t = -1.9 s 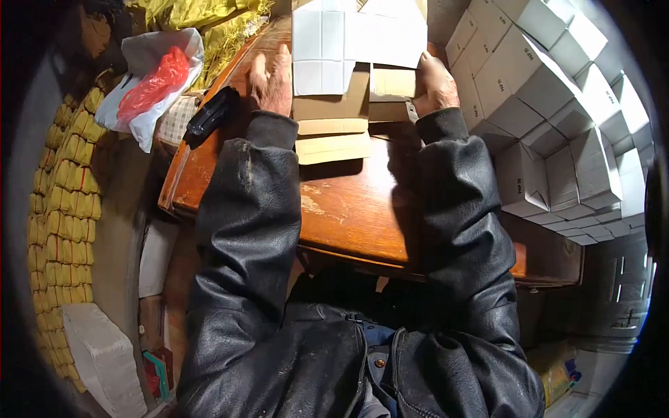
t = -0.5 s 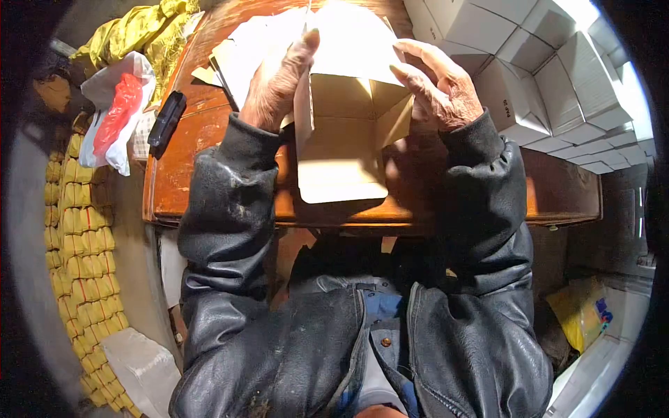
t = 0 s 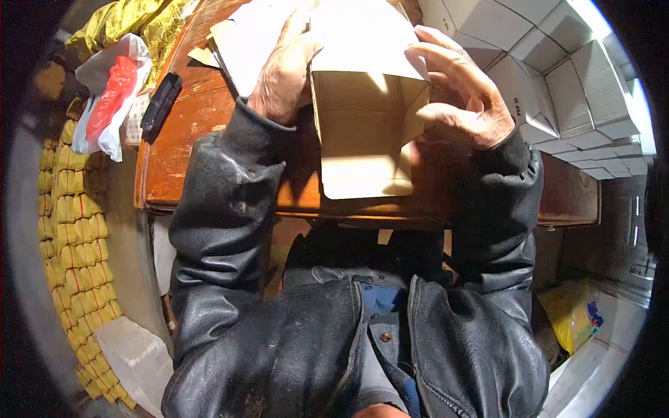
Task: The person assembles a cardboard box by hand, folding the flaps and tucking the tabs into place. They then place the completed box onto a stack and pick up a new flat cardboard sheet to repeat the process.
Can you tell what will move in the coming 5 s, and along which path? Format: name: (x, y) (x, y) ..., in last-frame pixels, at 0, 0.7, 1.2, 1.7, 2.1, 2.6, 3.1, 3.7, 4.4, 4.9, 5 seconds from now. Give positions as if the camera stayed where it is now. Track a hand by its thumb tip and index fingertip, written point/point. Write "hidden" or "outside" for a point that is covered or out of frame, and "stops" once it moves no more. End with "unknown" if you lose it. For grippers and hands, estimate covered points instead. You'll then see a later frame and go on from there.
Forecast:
white cardboard box: (364, 78) (367, 81) (376, 89) (382, 83) (381, 73) (386, 68) (383, 56) stops
left hand: (320, 36)/(329, 22) (319, 84)/(331, 33) (336, 130)/(343, 39) (361, 89)/(351, 30) (362, 89)/(349, 30) (357, 88)/(358, 37) (362, 76)/(358, 36) (351, 79)/(355, 38) (360, 99)/(356, 40) (361, 112)/(368, 64) (365, 115)/(371, 77)
right hand: (422, 116)/(417, 51) (417, 144)/(411, 53) (407, 110)/(415, 44) (401, 91)/(421, 42) (438, 133)/(462, 73) (416, 159)/(420, 144) (417, 102)/(415, 80) (421, 101)/(412, 77) (423, 88)/(420, 77) (427, 89)/(425, 74) (426, 87)/(426, 74)

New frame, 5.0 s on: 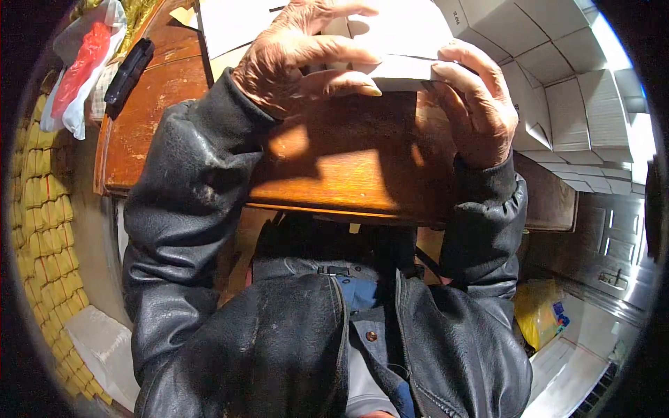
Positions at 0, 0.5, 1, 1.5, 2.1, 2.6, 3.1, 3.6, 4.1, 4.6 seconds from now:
white cardboard box: (391, 40) (393, 39) (395, 36) (395, 36) (395, 33) (394, 34) (390, 29) stops
left hand: (365, 101)/(383, 58) (355, 85)/(377, 53) (361, 76)/(380, 50) (368, 81)/(388, 57) (363, 60)/(374, 10) (357, 56)/(370, 25) (368, 64)/outside (383, 68)/outside (378, 57)/outside (391, 53)/outside
right hand: (435, 79)/(440, 66) (433, 78)/(445, 49) (434, 79)/(448, 48) (430, 77)/(442, 57) (441, 65)/(448, 37) (432, 70)/(449, 31) (433, 61)/(446, 27) (432, 57)/(442, 28) (452, 50)/(436, 21) (438, 57)/(441, 21)

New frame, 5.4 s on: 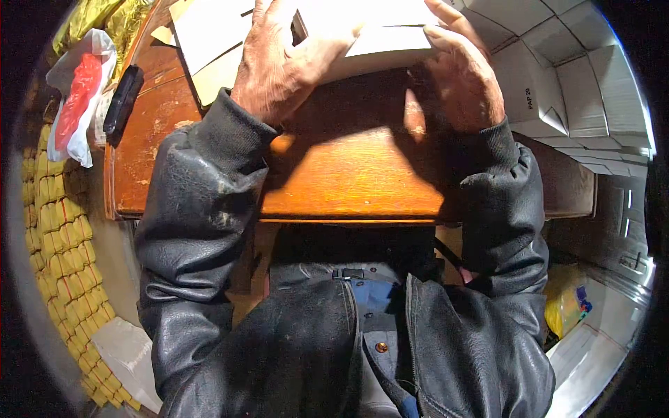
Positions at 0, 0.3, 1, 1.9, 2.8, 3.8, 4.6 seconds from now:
white cardboard box: (371, 26) (369, 26) (367, 23) (371, 12) (389, 34) (388, 49) (390, 72)
left hand: (341, 43)/(356, 15) (353, 40)/(368, 10) (355, 32)/outside (358, 44)/outside (347, 86)/(364, 32) (345, 100)/(372, 60) (356, 98)/(368, 43)
right hand: (447, 25)/outside (417, 32)/(412, 5) (412, 39)/outside (447, 11)/outside (469, 66)/outside (446, 62)/(470, 4) (498, 65)/(453, 72)

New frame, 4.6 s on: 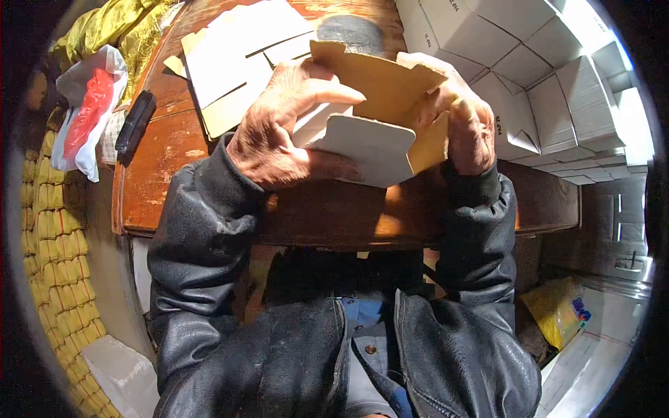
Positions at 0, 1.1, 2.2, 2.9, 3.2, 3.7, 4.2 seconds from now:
white cardboard box: (371, 117) (376, 133) (370, 138) (363, 138) (359, 141) (353, 152) (355, 155)
left hand: (345, 138)/(354, 94) (347, 174)/(322, 85) (353, 141)/(337, 71) (331, 122)/(348, 70) (336, 122)/(351, 69) (332, 122)/(336, 59) (300, 106)/(353, 68)
right hand: (456, 104)/(423, 112) (466, 132)/(460, 143) (448, 145)/(420, 127) (441, 157)/(418, 120) (435, 153)/(416, 124) (447, 200)/(430, 159) (435, 221)/(442, 189)

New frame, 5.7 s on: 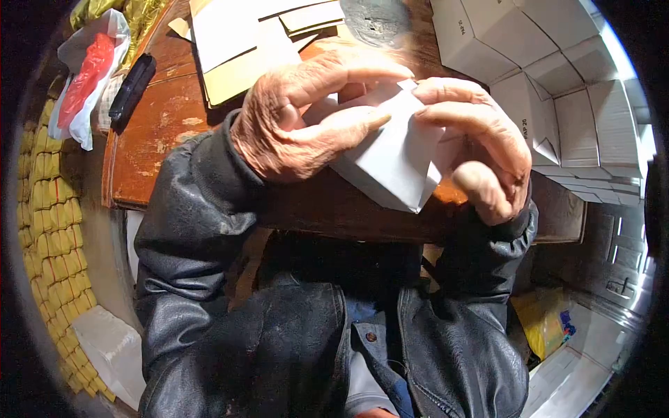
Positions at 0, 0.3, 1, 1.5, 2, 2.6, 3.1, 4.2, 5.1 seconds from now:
white cardboard box: (387, 144) (377, 135) (385, 137) (379, 139) (377, 140) (381, 139) (389, 134) (605, 174) hidden
left hand: (368, 123)/(397, 81) (385, 138)/(410, 86) (377, 129)/(379, 108) (362, 100)/(389, 41) (373, 108)/(376, 46) (367, 110)/(378, 51) (364, 102)/(385, 52) (346, 43)/(367, 24) (387, 102)/(388, 72)
right hand: (460, 190)/(426, 115) (396, 209)/(406, 110) (394, 177)/(402, 132) (393, 185)/(399, 133) (394, 161)/(394, 128) (424, 138)/(410, 96) (396, 196)/(400, 87) (567, 203)/(629, 212) (569, 146)/(602, 157)

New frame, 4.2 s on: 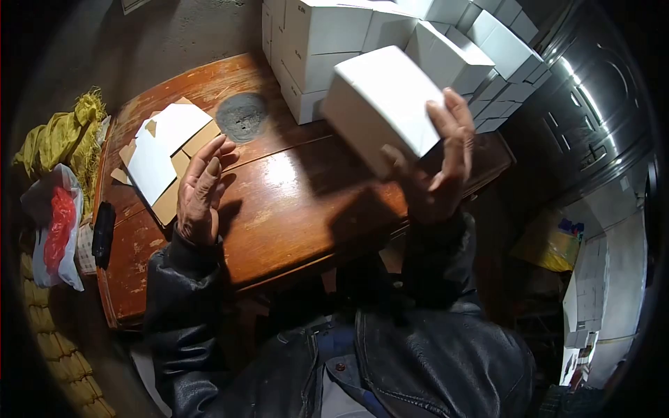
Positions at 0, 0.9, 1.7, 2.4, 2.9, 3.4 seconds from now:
white cardboard box: (165, 146) (165, 146) (154, 154) (166, 139) (236, 163) (236, 171)
left hand: (212, 160)/(223, 138) (246, 177)/(247, 159) (155, 180)/(133, 185) (126, 169)/(126, 141) (237, 201)/(178, 142) (253, 208)/(205, 143)
right hand: (381, 150)/(425, 106) (387, 113)/(413, 96) (180, 148)/(192, 124) (197, 86)/(191, 80) (271, 132)/(263, 122) (275, 153)/(258, 141)

